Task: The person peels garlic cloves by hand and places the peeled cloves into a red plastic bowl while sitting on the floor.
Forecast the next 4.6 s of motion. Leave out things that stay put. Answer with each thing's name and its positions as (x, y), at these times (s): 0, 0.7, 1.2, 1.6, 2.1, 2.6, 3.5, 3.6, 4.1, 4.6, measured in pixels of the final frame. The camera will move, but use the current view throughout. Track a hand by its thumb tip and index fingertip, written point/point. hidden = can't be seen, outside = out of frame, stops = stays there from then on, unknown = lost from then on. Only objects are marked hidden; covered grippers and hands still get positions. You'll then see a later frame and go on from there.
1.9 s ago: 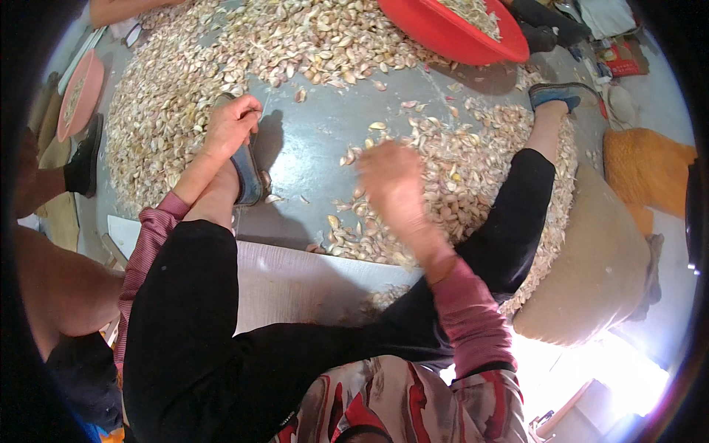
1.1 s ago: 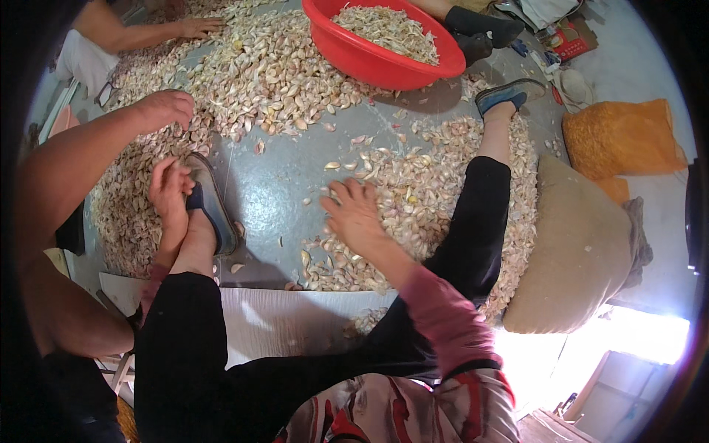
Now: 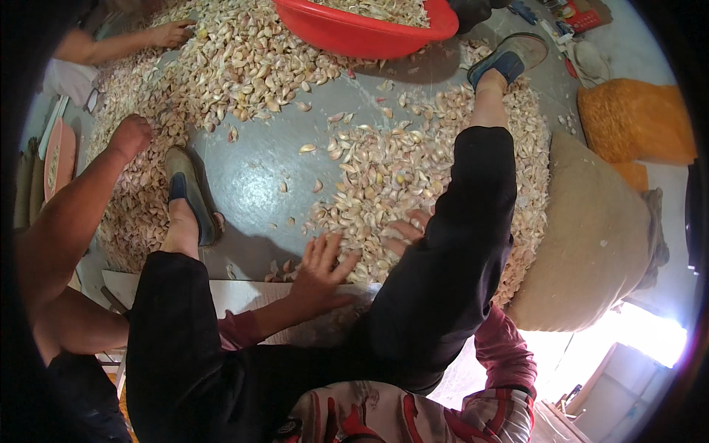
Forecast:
heap of garlic cloves: (385, 199) (381, 184) (436, 161) (403, 157) (415, 149) (428, 158) (414, 168) (426, 167) (429, 185) (429, 185)
left hand: (350, 291)/(353, 252) (367, 282)/(370, 249) (362, 274)/(368, 249) (135, 132)/(139, 132) (276, 267)/(260, 238) (348, 276)/(339, 234) (296, 248)/(278, 217) (316, 227)/(299, 187) (327, 286)/(325, 247) (283, 287)/(280, 259)
right hand: (407, 239)/(405, 223) (392, 188)/(392, 173) (425, 218)/(430, 198) (461, 220)/(469, 194) (290, 191)/(287, 172) (369, 192)/(367, 165) (353, 281)/(348, 272) (383, 267)/(382, 258) (472, 251)/(474, 241) (548, 251)/(548, 238)

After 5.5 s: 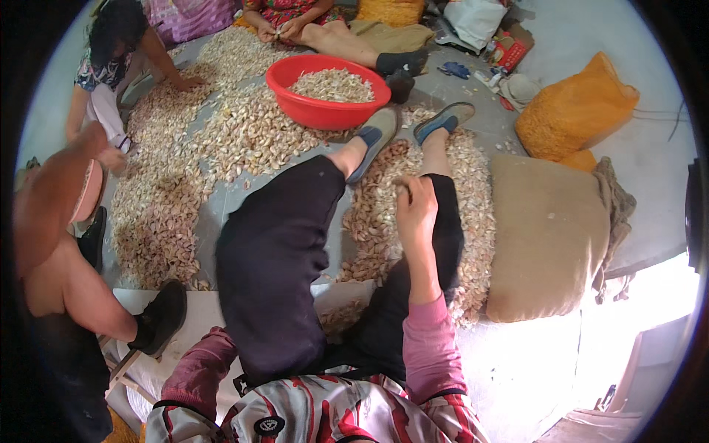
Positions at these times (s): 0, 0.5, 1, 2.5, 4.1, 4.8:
batch of garlic cloves: (260, 138) (260, 138) (260, 138) (257, 159) (276, 202) (276, 202)
yellowish garlic clove: hidden hidden hidden (234, 139) (242, 164) (253, 280)
left hand: (285, 296)/(281, 274) (284, 292)/(280, 272) (295, 293)/(287, 274) (292, 180)/(283, 154) (242, 168)/(241, 162) (262, 275)/(258, 268)
right hand: (406, 191)/(401, 181) (455, 292)/(452, 283) (487, 275)/(480, 276) (323, 196)/(321, 181) (319, 191)/(316, 181) (300, 212)/(300, 209)

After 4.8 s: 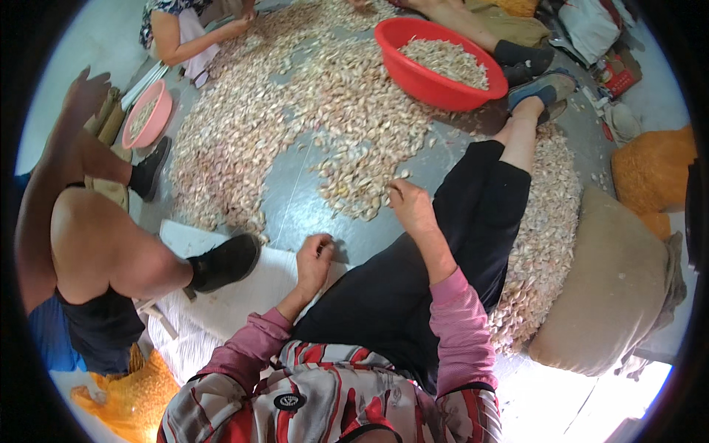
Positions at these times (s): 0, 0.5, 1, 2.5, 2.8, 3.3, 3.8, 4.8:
batch of garlic cloves: (360, 177) (360, 177) (360, 177) (360, 177) (361, 175) (364, 162) (359, 165) (359, 165)
yellowish garlic clove: (321, 248) (336, 247) hidden hidden hidden hidden hidden hidden
small bunch of thin garlic cloves: hidden hidden hidden (385, 209) (403, 189) (466, 164) (480, 165) (407, 184)
pale garlic clove: hidden hidden hidden hidden hidden hidden (428, 169) (388, 182)
left hand: (332, 244)/(329, 236) (337, 246)/(333, 237) (346, 260)/(341, 233) (377, 214)/(377, 192) (385, 203)/(385, 172) (418, 184)/(415, 152) (426, 177)/(433, 171) (403, 183)/(401, 176)
right hand: (392, 190)/(392, 185) (344, 253)/(339, 232) (579, 99)/(567, 96) (395, 205)/(397, 199) (403, 191)/(406, 189) (466, 159)/(457, 157) (478, 162)/(470, 159) (409, 183)/(407, 180)

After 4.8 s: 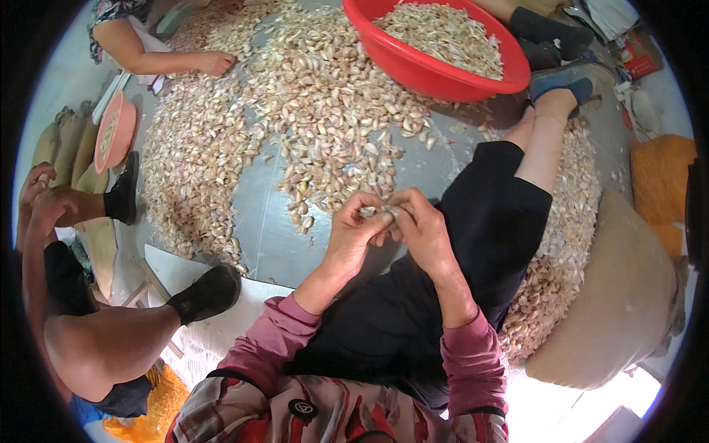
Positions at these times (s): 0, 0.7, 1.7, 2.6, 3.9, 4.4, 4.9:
batch of garlic cloves: (336, 177) (349, 188) (337, 201) (339, 217) stops
small bunch of thin garlic cloves: (393, 212) (400, 211) (405, 202) (409, 197) (410, 195) (379, 221) (339, 260)
slender garlic clove: hidden hidden hidden hidden hidden (329, 242) (324, 260)
left hand: (388, 214)/(386, 204) (326, 171)/(314, 144) (359, 197)/(363, 178) (348, 213)/(355, 198) (306, 184)/(304, 166) (327, 249)/(327, 240) (322, 261)/(320, 245)
right hand: (396, 211)/(394, 206) (400, 209)/(397, 211) (405, 202)/(400, 197) (409, 196)/(405, 190) (412, 192)/(401, 189) (379, 220)/(373, 214) (341, 264)/(347, 258)

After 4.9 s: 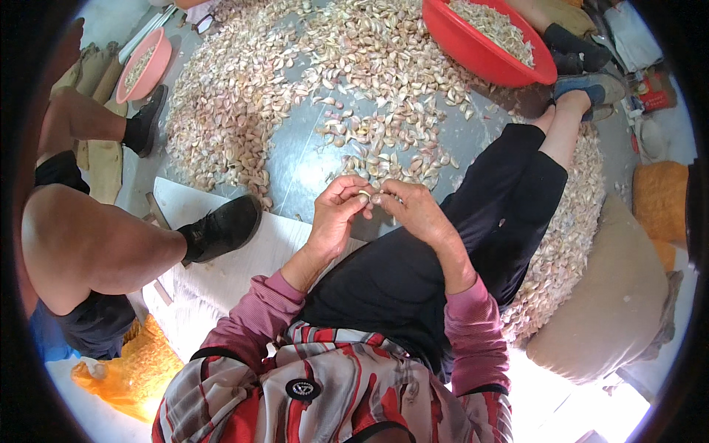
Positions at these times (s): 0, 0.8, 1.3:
small bunch of thin garlic cloves: (379, 197) (435, 170) (443, 168)
left hand: (364, 194)/(363, 179) (394, 170)/(399, 142) (324, 140)/(322, 138)
right hand: (381, 200)/(386, 198) (440, 163)/(429, 154) (447, 158)/(437, 151)

